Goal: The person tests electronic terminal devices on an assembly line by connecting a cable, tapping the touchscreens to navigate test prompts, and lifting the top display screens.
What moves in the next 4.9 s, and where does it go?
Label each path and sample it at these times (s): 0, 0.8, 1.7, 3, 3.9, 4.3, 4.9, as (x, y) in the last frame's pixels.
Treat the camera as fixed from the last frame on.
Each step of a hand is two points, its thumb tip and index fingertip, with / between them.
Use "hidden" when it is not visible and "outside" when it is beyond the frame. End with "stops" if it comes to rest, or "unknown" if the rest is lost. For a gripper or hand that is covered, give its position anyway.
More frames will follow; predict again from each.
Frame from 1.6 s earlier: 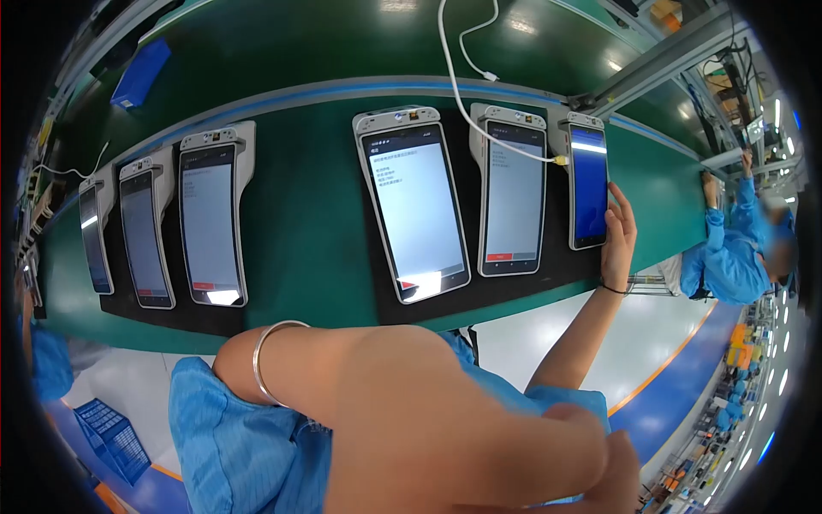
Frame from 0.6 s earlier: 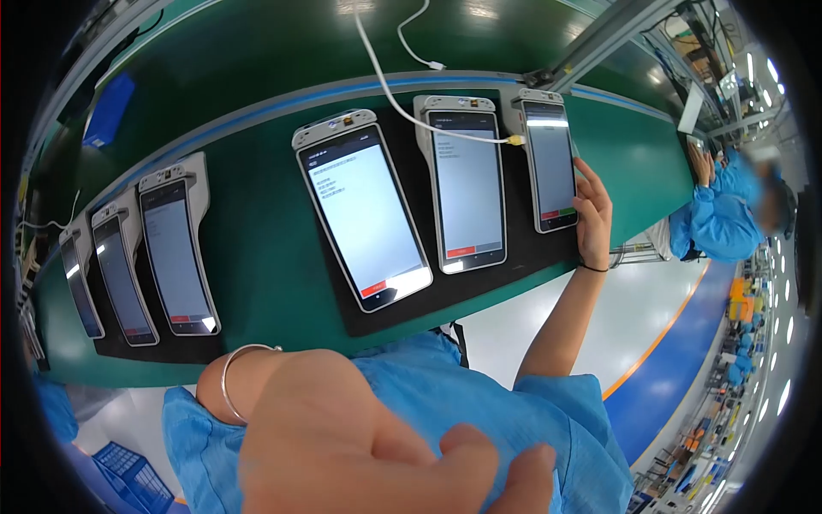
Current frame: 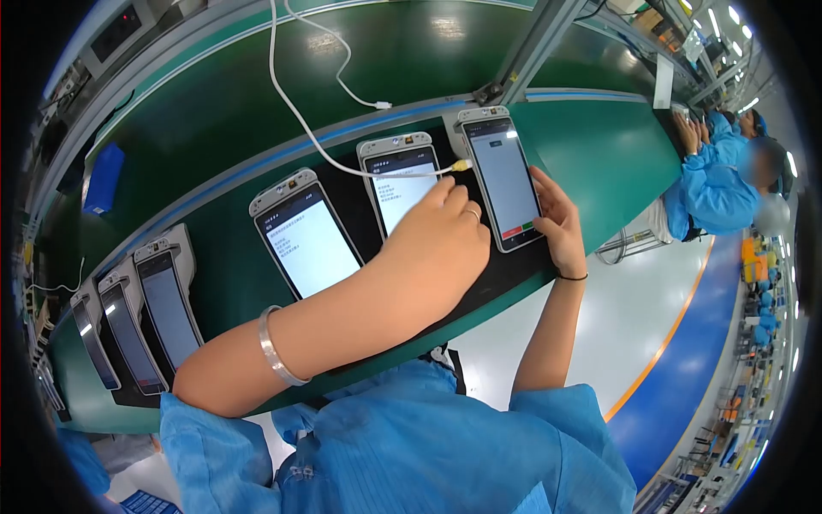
white cable with yellow plug: (306, 131) (281, 99) (288, 104) (211, 165) (243, 145) (246, 147) (252, 182)
white touchscreen payment terminal: (306, 240) (306, 240) (306, 240) (306, 240) (306, 240) (306, 240) (320, 263)
white touchscreen payment terminal: (405, 193) (405, 193) (405, 193) (412, 221) (433, 219) (437, 221) (425, 217)
white touchscreen payment terminal: (501, 180) (510, 174) (507, 169) (470, 183) stops
left hand: (463, 264)/(458, 237) (449, 181)/(451, 172) (451, 183)/(455, 171) (349, 195)/(353, 189) (389, 194)/(376, 186) (397, 196)/(384, 186) (300, 269)/(263, 233)
right hand: (537, 225)/(531, 170) (536, 223)/(533, 170) (484, 243)/(531, 176) (420, 221)/(444, 167) (441, 224)/(457, 167) (443, 223)/(458, 168) (432, 216)/(442, 163)

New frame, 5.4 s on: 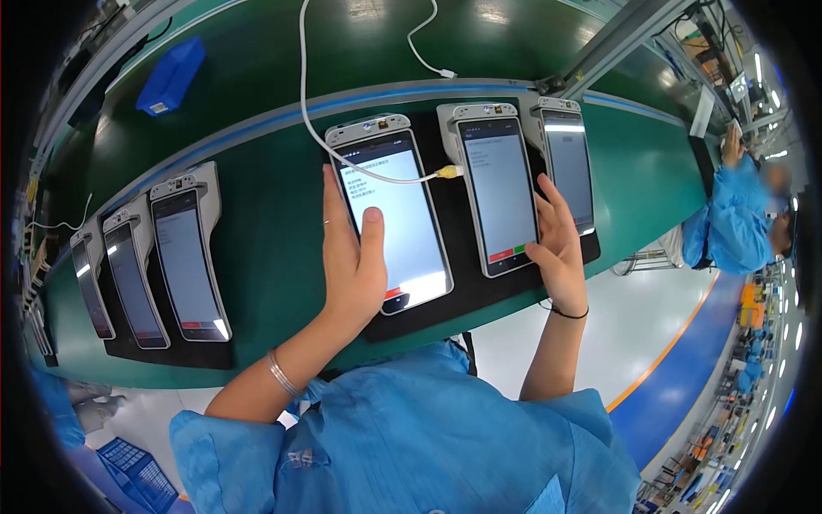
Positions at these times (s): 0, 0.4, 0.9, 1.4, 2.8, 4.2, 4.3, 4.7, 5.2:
white cable with yellow plug: (310, 128) (310, 128) (346, 75) (348, 75) (340, 74) (333, 72) (332, 69) (329, 70) (327, 60)
white touchscreen payment terminal: (392, 216) (436, 195) (425, 193) stops
white touchscreen payment terminal: (497, 191) (528, 177) stops
left hand: (370, 210)/(332, 172) (426, 187)/(375, 147) (483, 170)/(483, 155) (478, 175)/(477, 177) (478, 171)/(479, 172) (473, 171)/(477, 167) (473, 171)/(476, 165) (478, 169)/(478, 172) (477, 167)/(480, 165)
right hand: (530, 250)/(538, 179) (560, 222)/(568, 163) (550, 196)/(563, 156) (540, 200)/(555, 157) (550, 212)/(566, 158) (552, 226)/(567, 166) (551, 227)/(567, 167) (553, 233)/(568, 168) (537, 224)/(561, 170)

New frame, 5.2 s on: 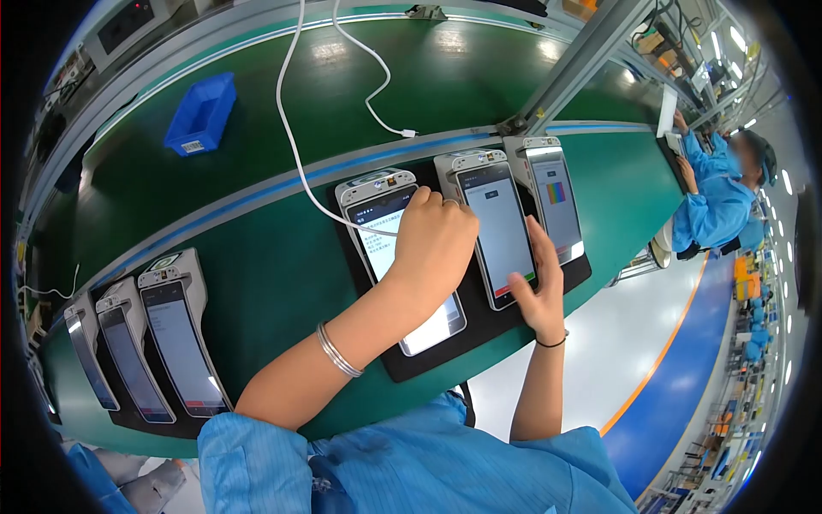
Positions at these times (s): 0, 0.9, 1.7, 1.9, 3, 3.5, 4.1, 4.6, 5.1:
white cable with yellow plug: (290, 139) (296, 152) (295, 130) (266, 148) (254, 202) (263, 223) stops
left hand: (446, 233)/(448, 231) (449, 237)/(448, 230) (473, 221)/(463, 213) (441, 197)/(430, 188) (344, 260)/(342, 270) (348, 271)/(344, 262) stops
right hand: (510, 279)/(529, 221) (479, 278)/(514, 208) (489, 250)/(530, 186) (537, 223)/(563, 185) (424, 296)/(431, 225) (429, 301)/(434, 231) (449, 319)/(439, 239) stops

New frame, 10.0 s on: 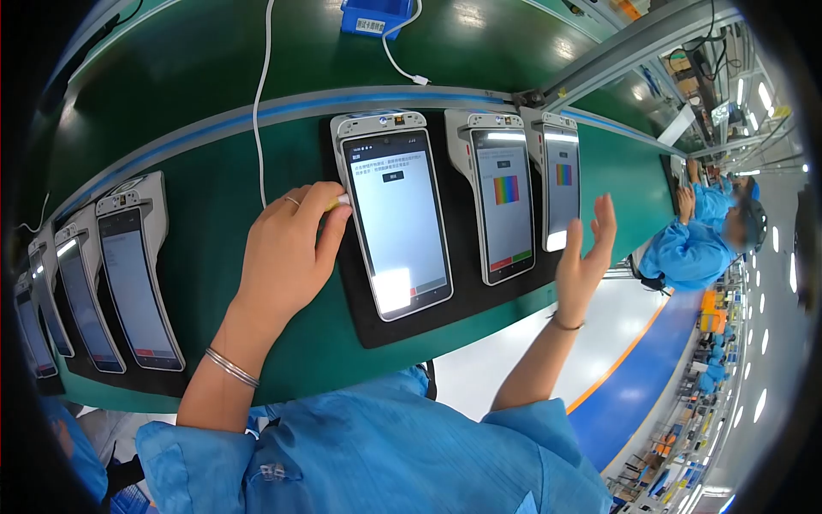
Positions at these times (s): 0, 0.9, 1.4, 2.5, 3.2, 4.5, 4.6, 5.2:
white cable with yellow plug: (256, 116) (258, 91) (270, 119) (248, 123) (257, 66) stops
white touchscreen payment terminal: (501, 199) (501, 199) (501, 199) (501, 199) (501, 199) (549, 220) (543, 227) (539, 171)
white touchscreen payment terminal: (560, 182) (551, 181) (548, 184) (547, 189) (551, 186) (660, 121) (672, 117) (654, 124)
left hand: (342, 212)/(337, 197) (333, 218)/(335, 204) (339, 217)/(336, 203) (307, 200)/(300, 197) (425, 135)/(427, 68) (562, 240)/(633, 122) (569, 243)/(640, 128) (575, 171)/(566, 89)
right hand: (578, 220)/(606, 198) (569, 108)/(537, 97) (564, 110)/(536, 95) (564, 107)/(535, 97) (561, 111)/(531, 102) (671, 199)/(669, 135) (674, 202)/(670, 140) (647, 155)/(622, 107)

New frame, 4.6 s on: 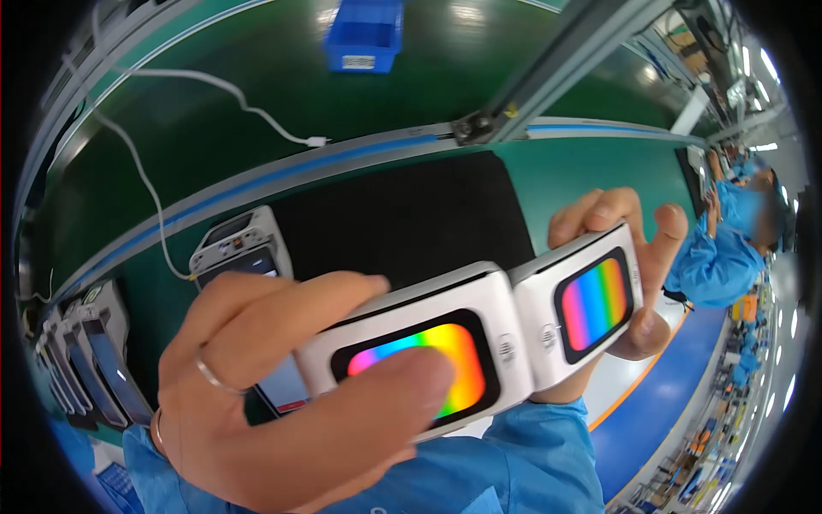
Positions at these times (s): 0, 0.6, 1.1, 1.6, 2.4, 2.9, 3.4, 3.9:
white touchscreen payment terminal: (254, 308) (254, 308) (254, 308) (267, 333) (271, 332) (272, 332) (242, 404) (325, 476)
white touchscreen payment terminal: (417, 360) (407, 285) (389, 298) stops
white touchscreen payment terminal: (581, 308) (546, 281) (457, 288) (418, 318) stops
left hand: (380, 434)/(445, 328) (385, 342)/(389, 163) (338, 184)/(333, 118) (214, 239)/(210, 193) (219, 247)/(212, 196) (218, 242)/(214, 195) (239, 458)/(121, 355) outside
right hand: (651, 337)/(666, 199) (615, 234)/(581, 130) (508, 150)/(483, 129) (507, 329)/(535, 263) (460, 347)/(538, 289) (496, 337)/(542, 299) (502, 344)/(547, 307) (499, 341)/(546, 307)

